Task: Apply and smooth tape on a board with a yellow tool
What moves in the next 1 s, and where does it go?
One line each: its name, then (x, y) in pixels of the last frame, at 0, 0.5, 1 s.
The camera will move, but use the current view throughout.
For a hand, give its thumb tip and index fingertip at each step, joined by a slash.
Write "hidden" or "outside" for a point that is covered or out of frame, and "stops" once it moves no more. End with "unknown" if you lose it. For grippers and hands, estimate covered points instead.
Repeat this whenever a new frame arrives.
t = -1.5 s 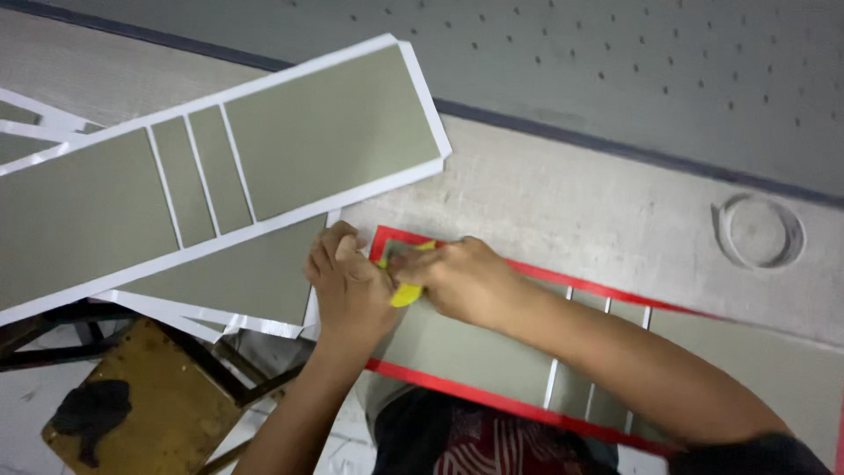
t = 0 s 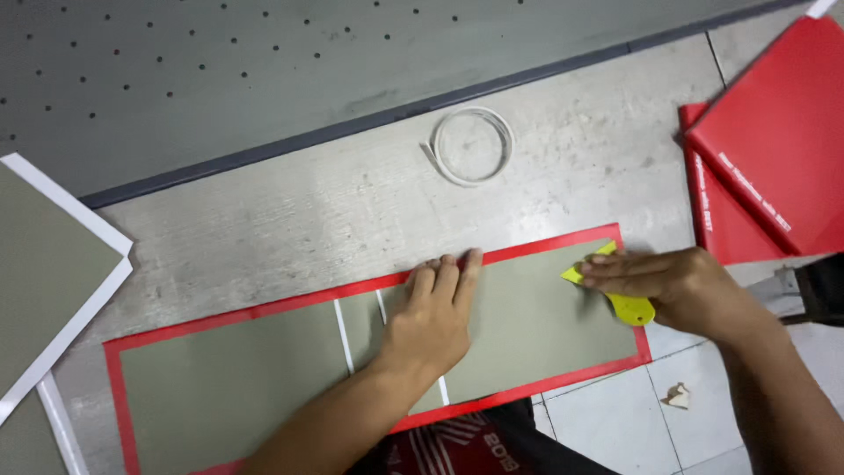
yellow plastic scraper: (611, 282) (560, 270) (556, 293)
right hand: (624, 304)/(590, 285) (588, 262)/(546, 261) (600, 301)/(531, 290)

